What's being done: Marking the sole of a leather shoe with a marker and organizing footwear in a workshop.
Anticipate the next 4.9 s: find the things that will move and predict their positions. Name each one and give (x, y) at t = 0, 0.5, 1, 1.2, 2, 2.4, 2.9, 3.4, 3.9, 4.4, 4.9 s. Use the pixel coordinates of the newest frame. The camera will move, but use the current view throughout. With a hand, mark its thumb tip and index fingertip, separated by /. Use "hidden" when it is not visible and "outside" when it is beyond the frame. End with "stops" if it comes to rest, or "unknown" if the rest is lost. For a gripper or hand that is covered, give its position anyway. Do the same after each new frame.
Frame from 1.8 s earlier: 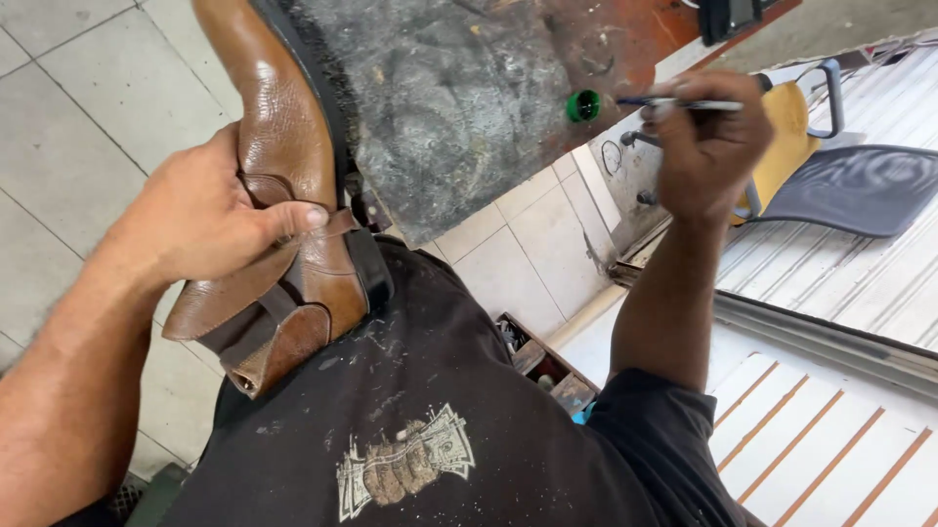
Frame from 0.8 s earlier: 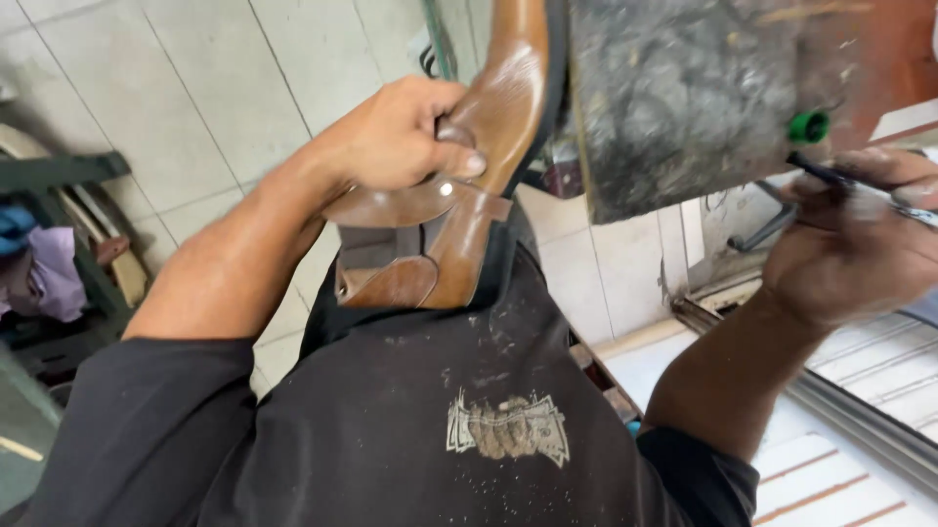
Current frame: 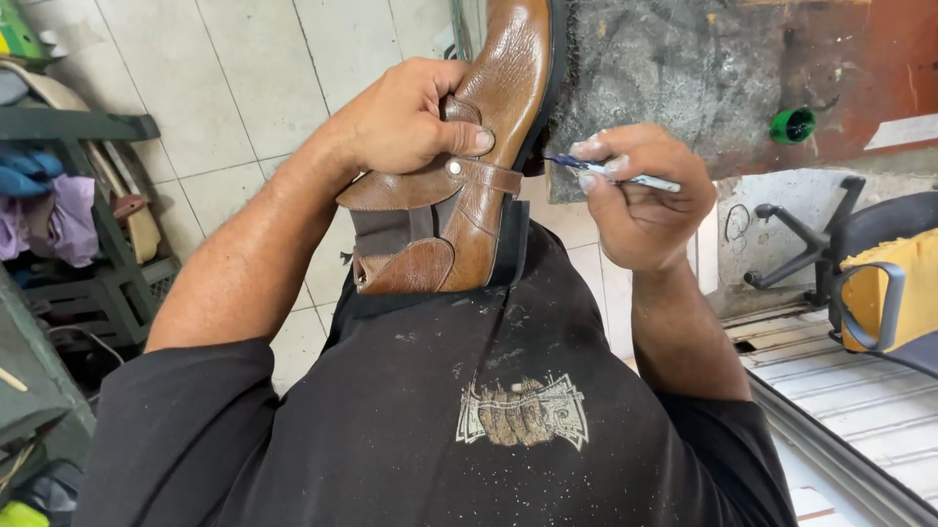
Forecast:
brown leather ankle boot: (472, 154) (479, 152) (482, 149) (484, 145) (484, 137) (483, 141) (480, 142) (484, 140) (463, 102) (473, 92) (473, 90)
thin white marker brush with dark blue tip: (613, 173) (594, 164) (622, 129) (627, 121) (650, 47) outside outside outside (703, 110) (687, 120) (626, 113)
left hand: (486, 147)/(480, 120) (492, 148)/(476, 127) (492, 149)/(473, 128) (494, 149)/(472, 127) (494, 145)/(475, 127) (495, 146)/(481, 127) (493, 146)/(474, 127) (498, 147)/(474, 125) (473, 125)/(456, 99) (442, 107)/(469, 65) (445, 112)/(465, 74)
right hand: (588, 168)/(614, 172) (580, 167)/(585, 174) (606, 132)/(610, 143) (614, 118)/(617, 125) (629, 59)/(630, 59) outside outside outside (668, 123)/(695, 114) (670, 115)/(686, 116) (620, 100)/(618, 108)

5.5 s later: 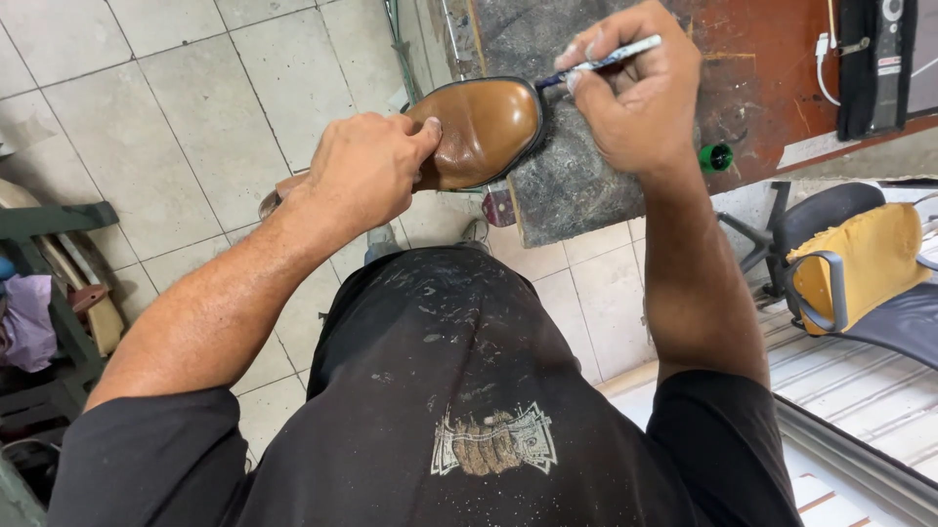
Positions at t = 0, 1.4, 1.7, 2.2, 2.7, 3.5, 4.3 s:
brown leather ankle boot: (432, 143) (515, 87) (507, 84) (504, 90) (531, 115) (440, 146) (443, 152)
thin white marker brush with dark blue tip: (598, 63) (697, 144) (680, 129) (673, 118) (685, 223) (681, 184) (624, 161)
left hand: (401, 167)/(423, 133) (541, 124)/(504, 140) (535, 124)/(499, 142) (537, 123)/(500, 140) (548, 124)/(520, 135) (411, 156)/(443, 141) (411, 159)/(444, 146)
right hand: (588, 73)/(601, 56) (664, 138)/(702, 139) (651, 123)/(667, 128) (645, 119)/(660, 123) (653, 224)/(667, 234) (655, 173)/(681, 179) (611, 163)/(615, 172)

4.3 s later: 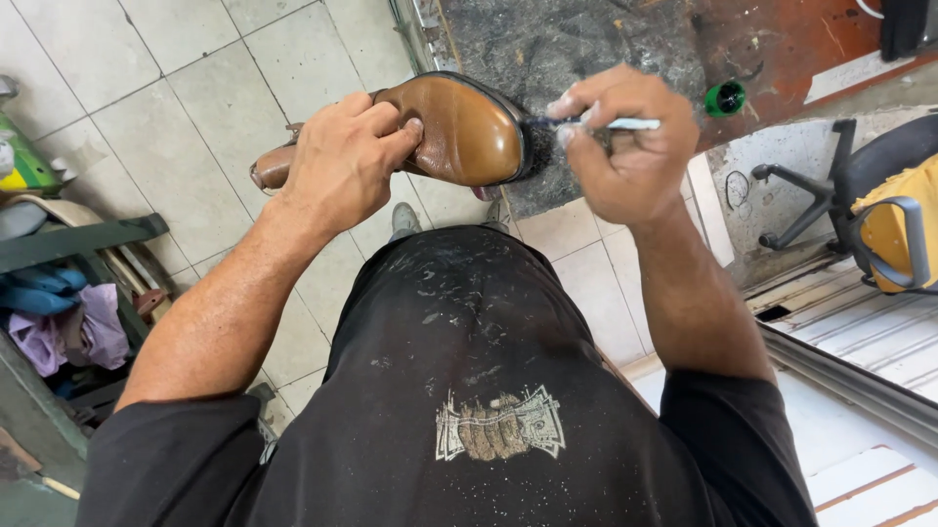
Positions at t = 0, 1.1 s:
brown leather ankle boot: (413, 135) (406, 162)
thin white marker brush with dark blue tip: (592, 123) (614, 53)
left hand: (382, 146)/(413, 129) (398, 163)/(394, 161)
right hand: (579, 128)/(583, 137) (590, 46)/(623, 41)

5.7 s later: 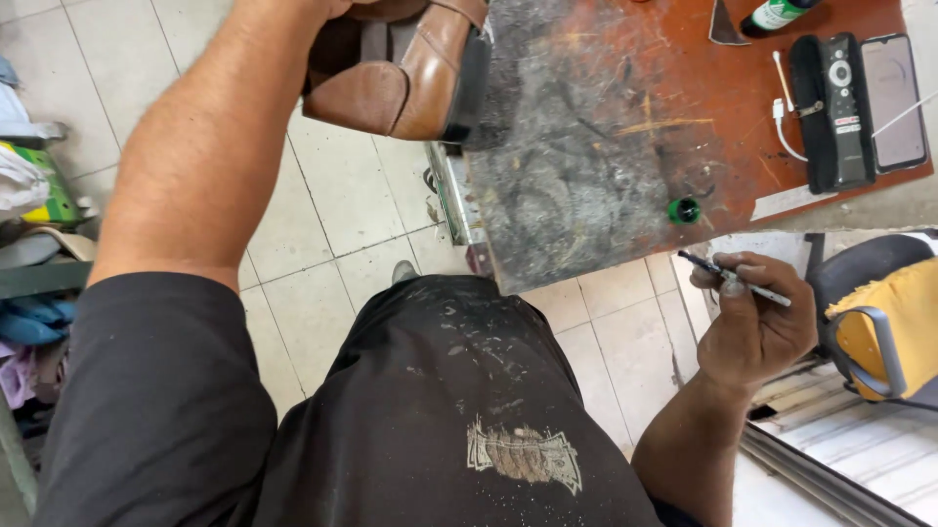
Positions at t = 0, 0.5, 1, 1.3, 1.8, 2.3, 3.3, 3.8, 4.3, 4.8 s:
brown leather ankle boot: (410, 51) (448, 70) (518, 105) (515, 102) (513, 101) (495, 102) (505, 115) (520, 104) (519, 101) (504, 103)
thin white marker brush with dark blue tip: (734, 280) (661, 303) (731, 231) (726, 223) (765, 220) (638, 130) (755, 151) (724, 215) (729, 214) (739, 212)
right hand: (737, 284)/(748, 273) (660, 300)/(677, 301) (733, 237)/(733, 230) (724, 229)/(724, 221) (763, 211)/(775, 215) (621, 128)/(652, 116) (738, 149)/(751, 149) (720, 219)/(723, 209) (724, 215)/(729, 207) (733, 213)/(756, 204)

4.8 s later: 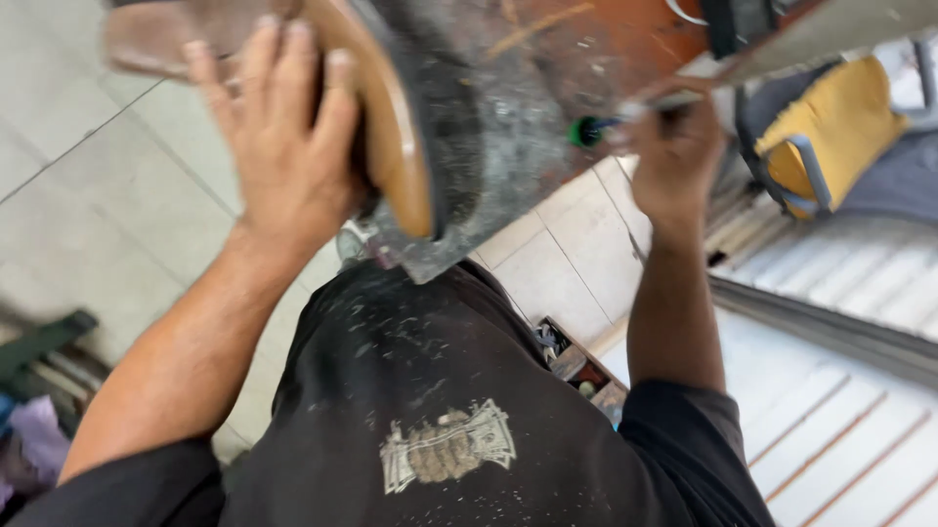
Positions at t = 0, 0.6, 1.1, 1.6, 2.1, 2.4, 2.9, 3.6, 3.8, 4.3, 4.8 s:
brown leather ankle boot: (315, 66) (354, 99) (356, 97) (333, 77) (309, 56) (307, 58) (311, 64) (325, 75) (311, 70) (304, 74) (269, 80)
thin white marker brush with dark blue tip: (645, 111) (503, 177) (499, 124) (492, 78) outside outside outside (570, 77) (516, 137) (472, 158) (486, 146)
left hand: (343, 102)/(343, 63) (354, 98)/(346, 60) (354, 98)/(348, 60) (346, 102)/(348, 60) (342, 105)/(347, 62) (339, 104)/(345, 63) (342, 102)/(347, 63) (359, 118)/(350, 54) (352, 172)/(338, 68) (432, 218)/(387, 86) (339, 234)/(352, 196)
right hand: (639, 112)/(660, 99) (486, 183)/(516, 172) (481, 131)/(500, 134) (470, 83)/(484, 86) outside outside (424, 17)/outside (529, 83)/(561, 72) (505, 141)/(488, 144) (459, 170)/(420, 121) (471, 154)/(440, 114)

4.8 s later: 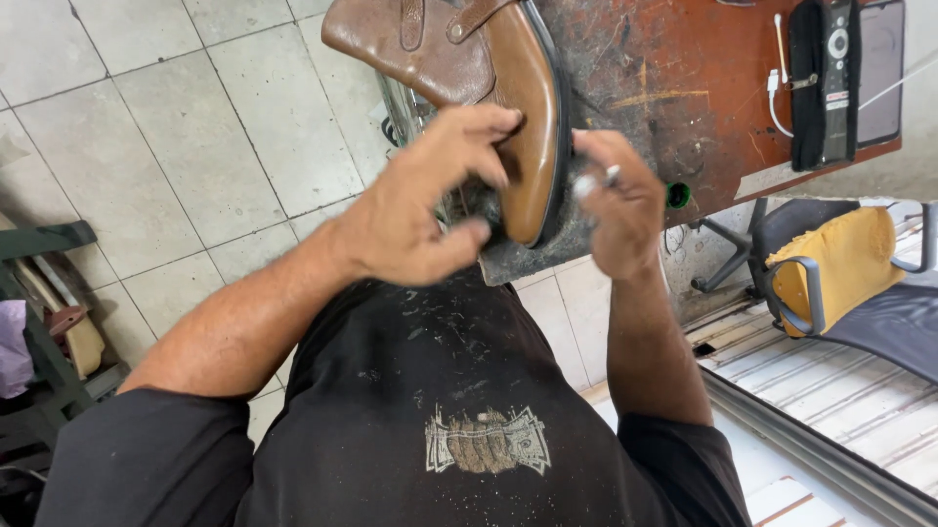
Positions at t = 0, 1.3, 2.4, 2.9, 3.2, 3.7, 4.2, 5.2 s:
brown leather ankle boot: (484, 70) (479, 77) (476, 56) (503, 80) (520, 72) (522, 66) (512, 95) (531, 112)
thin white marker brush with dark blue tip: (604, 179) (638, 148) (621, 37) (741, 200) (712, 196) (725, 197) (757, 239) (606, 286)
left hand: (487, 215)/(506, 186) (487, 176)/(506, 119) (494, 178)/(509, 117) (505, 141)/(534, 113) (516, 136)/(539, 113) (521, 128)/(540, 110) (529, 128)/(543, 115) (534, 126)/(544, 113)
right hand: (587, 181)/(573, 140) (597, 154)/(605, 159) (595, 24)/(612, 28) (735, 194)/(741, 192) (700, 196)/(708, 195) (713, 189)/(722, 193) (734, 236)/(774, 238) (586, 268)/(609, 271)

